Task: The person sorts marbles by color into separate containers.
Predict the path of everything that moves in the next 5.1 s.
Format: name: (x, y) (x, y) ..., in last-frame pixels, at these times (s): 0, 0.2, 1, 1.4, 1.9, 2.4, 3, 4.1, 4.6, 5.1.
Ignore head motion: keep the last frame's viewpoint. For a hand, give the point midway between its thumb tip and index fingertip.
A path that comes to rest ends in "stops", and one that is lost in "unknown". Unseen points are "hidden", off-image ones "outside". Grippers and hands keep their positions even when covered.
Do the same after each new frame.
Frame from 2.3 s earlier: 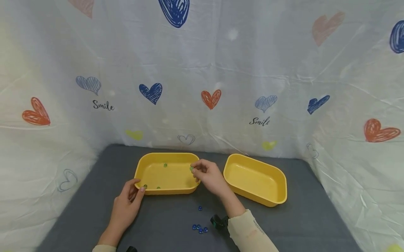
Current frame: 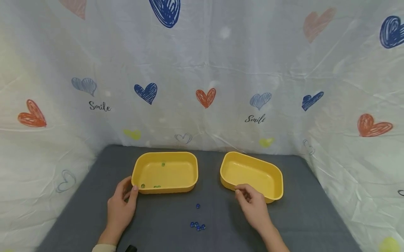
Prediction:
yellow plastic tray: (252, 177) (252, 177) (251, 177) (249, 187) (247, 191) stops
blue marble: (192, 225) (192, 225) (192, 225) (192, 224) (191, 221) (189, 218) (207, 200) (233, 187) (250, 207) (250, 207)
left hand: (131, 181) (123, 184) (193, 225) (194, 227) (192, 224) (191, 219) (208, 203) (233, 188) (232, 188) (230, 187)
right hand: (233, 190) (255, 189) (276, 188) (277, 195) stops

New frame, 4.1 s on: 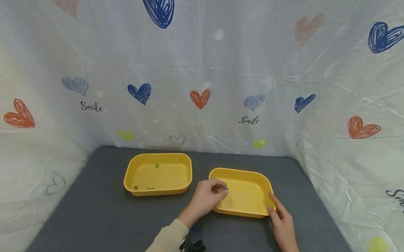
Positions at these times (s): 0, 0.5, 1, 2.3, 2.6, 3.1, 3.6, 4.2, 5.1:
blue marble: (226, 188) (242, 208) (242, 208) (242, 208) hidden hidden hidden hidden hidden
blue marble: (191, 207) (191, 207) (191, 207) (191, 207) (192, 207) (192, 207) (191, 205) (194, 200) (226, 187)
left hand: (226, 189) (225, 189) (223, 188) (191, 205) (192, 207) (193, 209) (193, 208) (195, 202) (226, 189)

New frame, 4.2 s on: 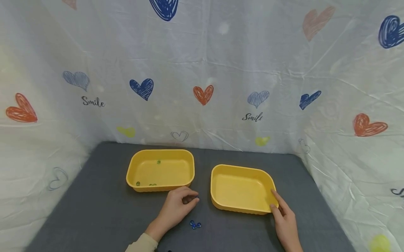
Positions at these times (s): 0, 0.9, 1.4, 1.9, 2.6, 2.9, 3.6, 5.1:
blue marble: (197, 197) (229, 184) hidden hidden (267, 208) stops
left hand: (198, 199) (229, 186) (234, 187) (233, 187) (219, 189) (207, 197) (194, 213) (193, 224)

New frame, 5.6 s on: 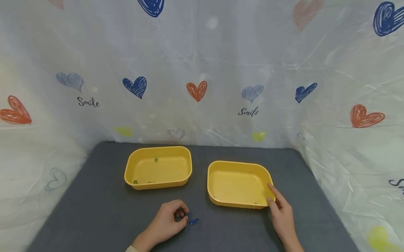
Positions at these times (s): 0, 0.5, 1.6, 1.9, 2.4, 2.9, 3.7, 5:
blue marble: (187, 214) (195, 208) (236, 188) (258, 204) stops
left hand: (187, 217) (194, 210) (235, 189) (234, 188) (227, 186) (206, 187) (190, 218) (193, 225)

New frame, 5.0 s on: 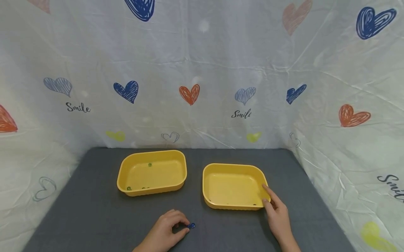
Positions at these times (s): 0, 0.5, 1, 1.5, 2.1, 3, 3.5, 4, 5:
blue marble: (188, 227) (187, 226) (191, 215) (207, 200) (220, 188) (220, 197) (219, 203) stops
left hand: (189, 229) (188, 229) (191, 218) (207, 202) (221, 191) (224, 187) (223, 187) (207, 190) (196, 229)

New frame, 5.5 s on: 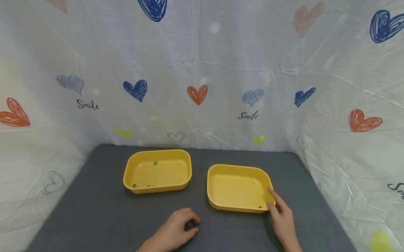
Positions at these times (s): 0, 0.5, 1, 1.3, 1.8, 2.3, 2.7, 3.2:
blue marble: (196, 225) (197, 226) (197, 222) (203, 212) (216, 199) (226, 193) (231, 198) (238, 205)
left hand: (199, 229) (199, 228) (199, 225) (204, 215) (218, 202) (227, 196) stops

